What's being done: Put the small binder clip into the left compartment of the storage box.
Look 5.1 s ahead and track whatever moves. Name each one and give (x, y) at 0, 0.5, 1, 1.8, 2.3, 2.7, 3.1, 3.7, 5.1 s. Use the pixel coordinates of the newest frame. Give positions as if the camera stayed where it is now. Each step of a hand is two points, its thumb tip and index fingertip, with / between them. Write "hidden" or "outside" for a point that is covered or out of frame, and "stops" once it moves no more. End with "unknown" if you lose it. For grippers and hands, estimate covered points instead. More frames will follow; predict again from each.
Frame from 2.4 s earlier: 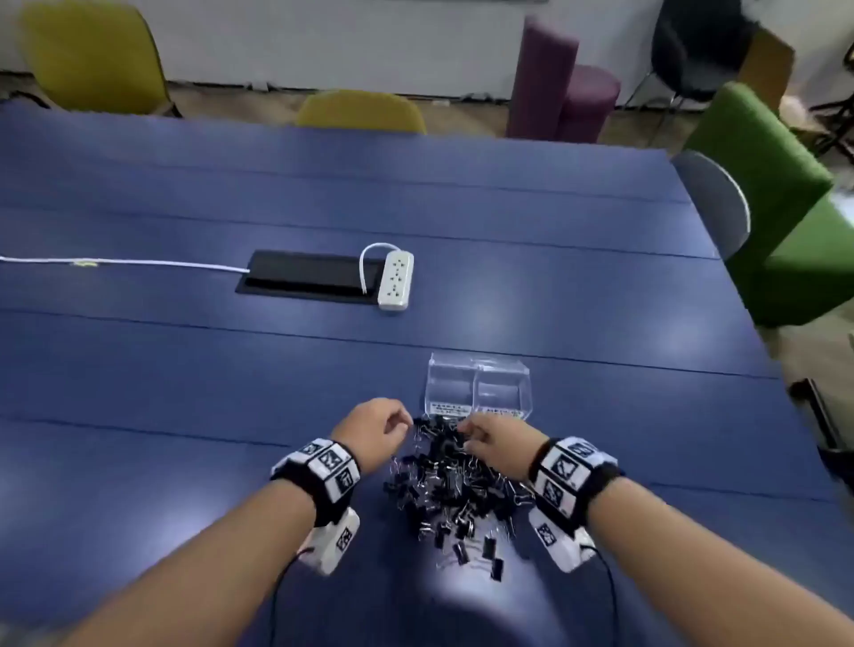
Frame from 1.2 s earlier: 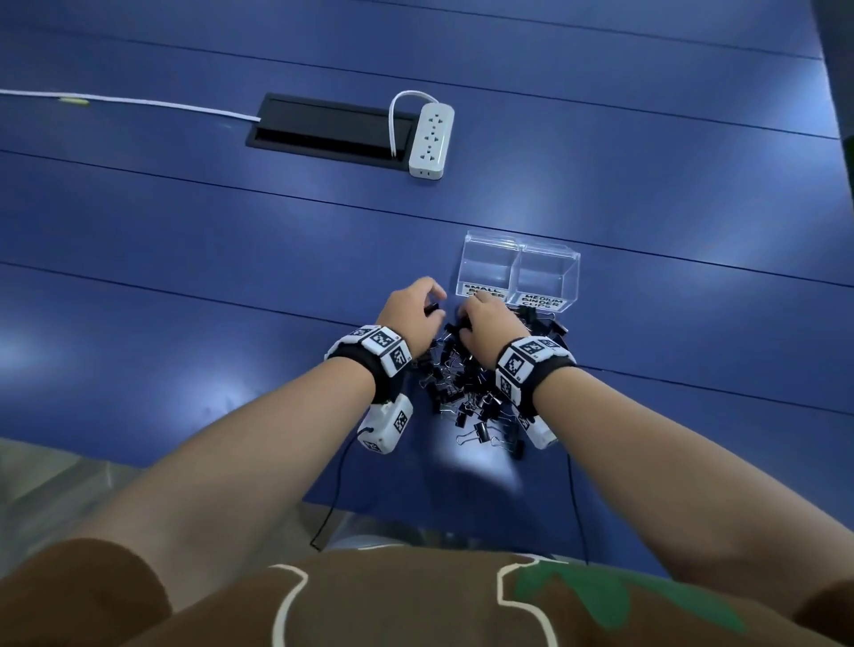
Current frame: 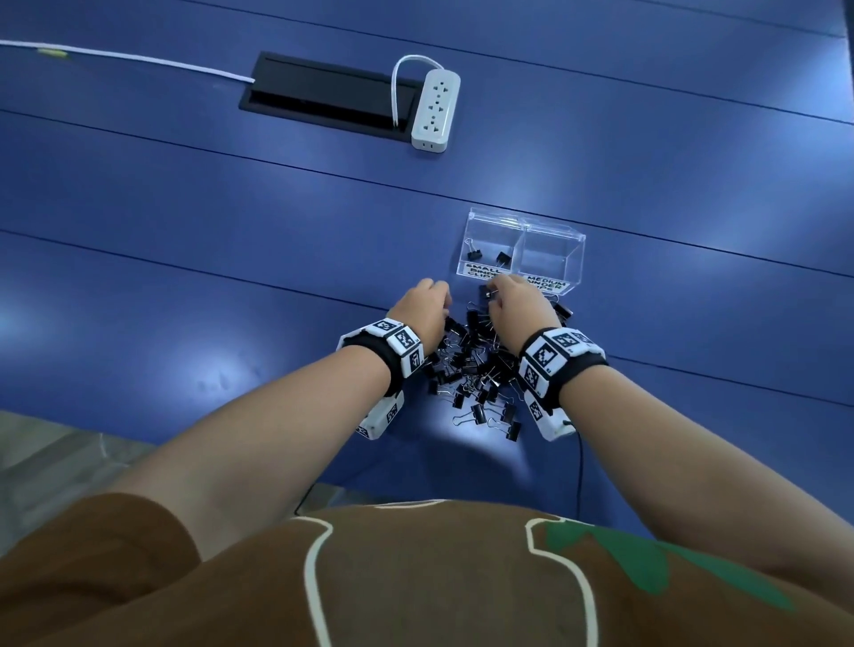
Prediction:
small black binder clip: hidden hidden hidden (432, 325) (431, 289) hidden hidden hidden hidden
small black binder clip: hidden hidden hidden hidden hidden (506, 285) (510, 234) hidden hidden
left hand: (441, 307)/(444, 305) (438, 319)/(438, 308) (421, 294)/(437, 297) (431, 333)/(432, 319) (425, 287)/(420, 296) (483, 229)/(488, 233) (463, 269)/(467, 272) (437, 327)/(440, 326) (419, 343)/(405, 338)
right hand: (500, 299)/(489, 288) (491, 291)/(486, 290) (489, 305)/(484, 314) (462, 327)/(467, 316) (464, 322)/(462, 310) (502, 289)/(511, 291) (511, 236)/(506, 231) (468, 318)/(458, 312) (500, 249)/(502, 245)

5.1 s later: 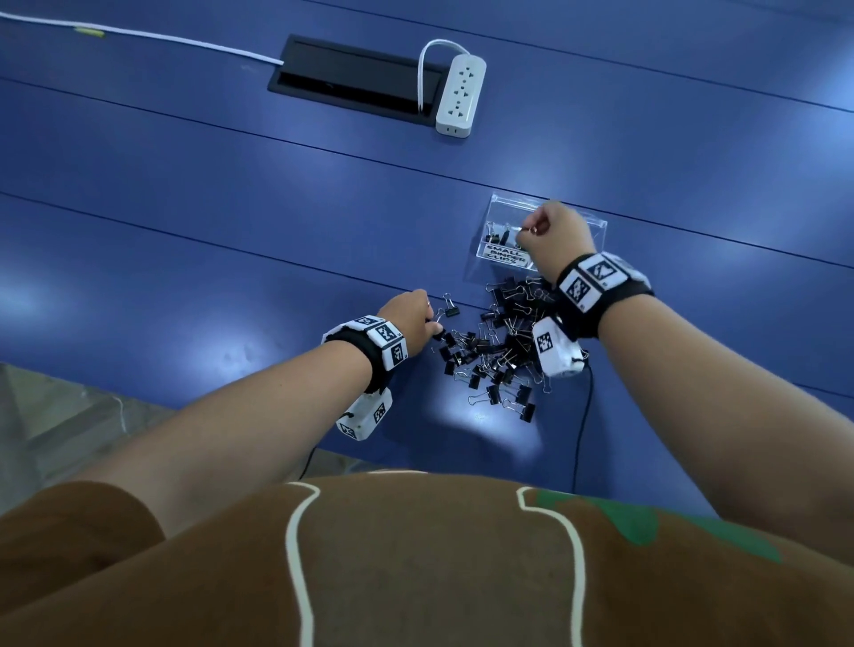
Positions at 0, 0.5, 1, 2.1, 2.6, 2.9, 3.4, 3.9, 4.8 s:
small black binder clip: hidden hidden hidden hidden (555, 250) (535, 217) hidden hidden hidden
left hand: (438, 323)/(425, 318) (478, 261)/(477, 260) (510, 232)/(515, 219) (461, 306)/(473, 296) (474, 318)/(483, 308) (473, 313)/(469, 310) (518, 219)/(518, 219) (505, 303)/(514, 301) (515, 288)/(516, 292)
right hand: (522, 233)/(525, 228) (530, 263)/(518, 265) (509, 322)/(509, 309) (497, 323)/(506, 318) (538, 256)/(543, 252) (532, 224)/(529, 216) (544, 322)/(535, 309) (563, 317)/(555, 311) (544, 309)/(541, 303)

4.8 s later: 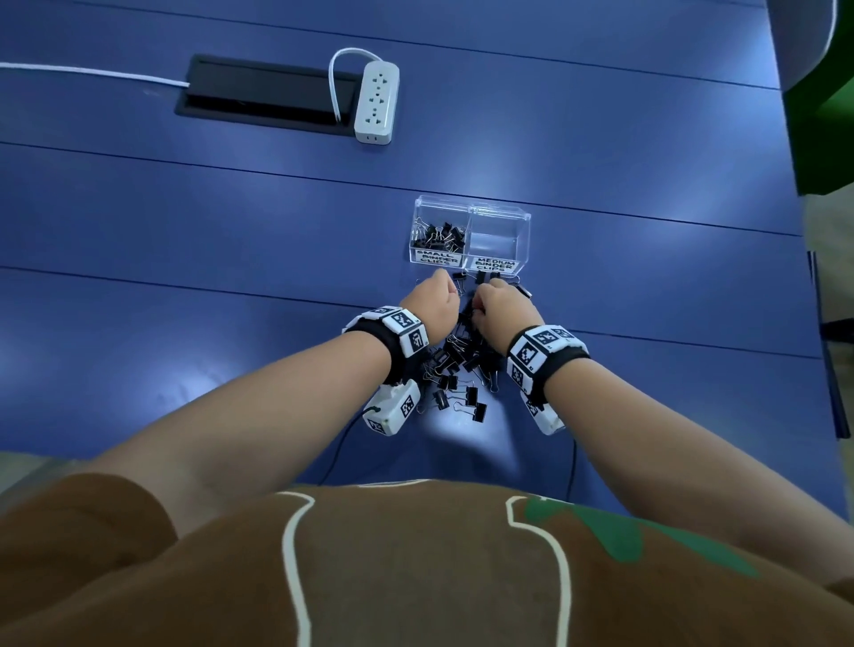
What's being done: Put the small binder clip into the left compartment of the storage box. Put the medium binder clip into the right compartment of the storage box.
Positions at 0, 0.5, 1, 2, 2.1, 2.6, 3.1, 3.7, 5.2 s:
left hand: (448, 290)/(450, 294) (455, 315)/(443, 308) (447, 304)/(459, 287) (449, 295)/(444, 283) (450, 297)/(443, 286) (449, 226)/(438, 221) (439, 277)/(442, 270) (477, 317)/(475, 305) (460, 341)/(473, 337)
right hand: (481, 307)/(479, 301) (482, 313)/(481, 310) (516, 258)/(509, 260) (486, 289)/(481, 283) (484, 289)/(478, 284) (477, 247)/(475, 250) (516, 228)/(504, 227) (532, 329)/(526, 325) (551, 337)/(528, 338)

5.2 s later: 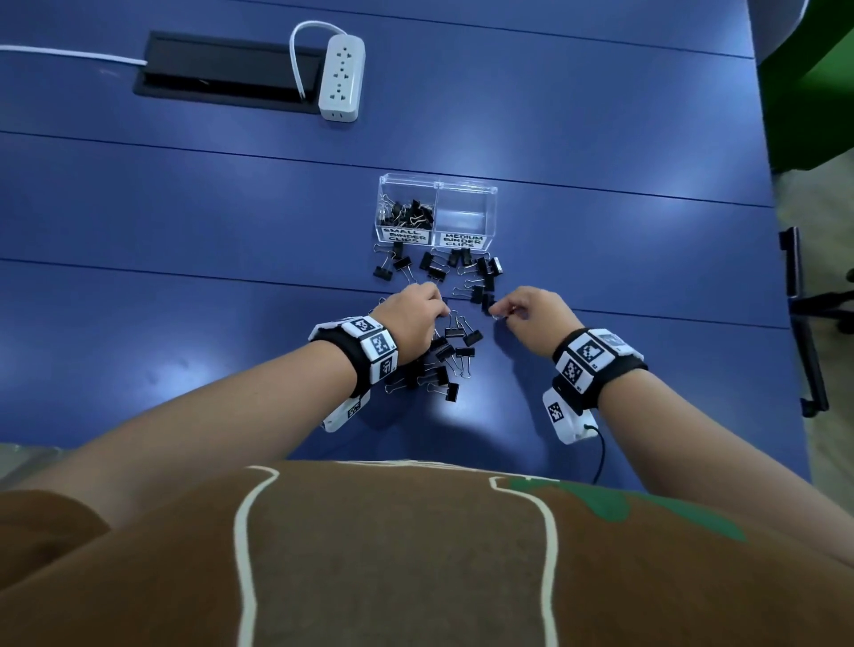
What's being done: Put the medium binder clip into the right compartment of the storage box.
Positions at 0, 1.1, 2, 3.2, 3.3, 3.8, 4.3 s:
left hand: (428, 319)/(442, 315) (400, 342)/(404, 334) (409, 334)/(392, 320) (404, 340)/(404, 323) (405, 338)/(403, 325) (401, 309)/(394, 305) (389, 192)/(396, 193)
right hand: (518, 313)/(496, 315) (481, 337)/(463, 343) (420, 330)/(416, 316) (410, 359)/(417, 351) (413, 359)/(420, 353) (428, 195)/(422, 194) (435, 246)/(425, 253)

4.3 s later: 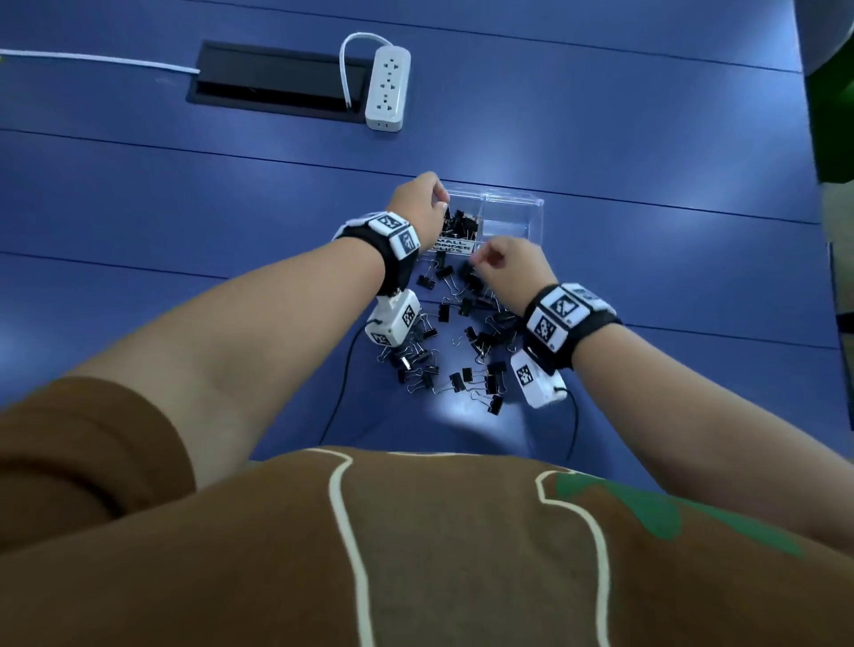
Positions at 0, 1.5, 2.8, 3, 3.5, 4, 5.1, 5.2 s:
left hand: (439, 203)/(445, 204) (370, 307)/(384, 312) (376, 333)/(378, 330) (380, 332)/(380, 331) (414, 250)/(420, 245) (423, 243)/(434, 238) (384, 343)/(393, 321) (391, 344)/(400, 318)
right hand: (484, 258)/(474, 264) (462, 372)/(466, 359) (404, 303)/(398, 303) (414, 320)/(413, 314) (492, 263)/(488, 268) (487, 210)/(472, 206) (434, 337)/(427, 324) (431, 346)/(418, 333)

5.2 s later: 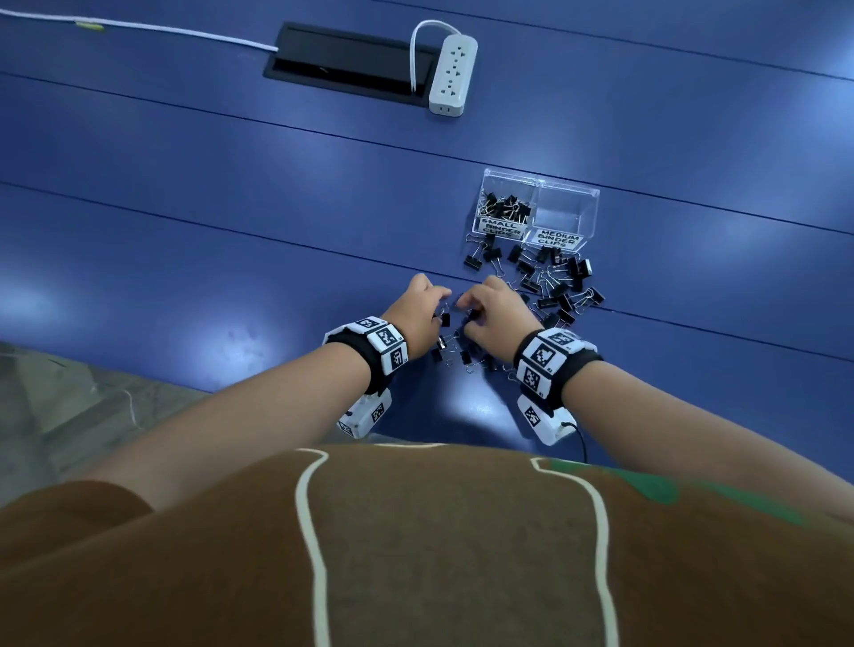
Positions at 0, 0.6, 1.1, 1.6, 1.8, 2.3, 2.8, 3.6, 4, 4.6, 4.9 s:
small black binder clip: hidden hidden (441, 343) (441, 343) (441, 343) (436, 336) (432, 327) (423, 341) (428, 341) (438, 279) hidden
left hand: (435, 317)/(446, 294) (447, 312)/(449, 304) (478, 242)/(480, 233) (509, 192)/(515, 191) (505, 211)/(520, 205) (447, 344)/(445, 329) (430, 329)/(439, 315) (434, 344)/(419, 335) (436, 347)/(428, 335) (441, 274)/(440, 273) (481, 201)/(481, 200)
right hand: (474, 322)/(463, 308) (484, 304)/(480, 306) (529, 196)/(517, 190) (516, 320)/(501, 321) (492, 359)/(489, 351) (496, 339)/(494, 330) (489, 332)/(477, 318) (499, 307)/(486, 296) (467, 329)/(468, 323) (519, 214)/(510, 207) (484, 308)/(477, 300)

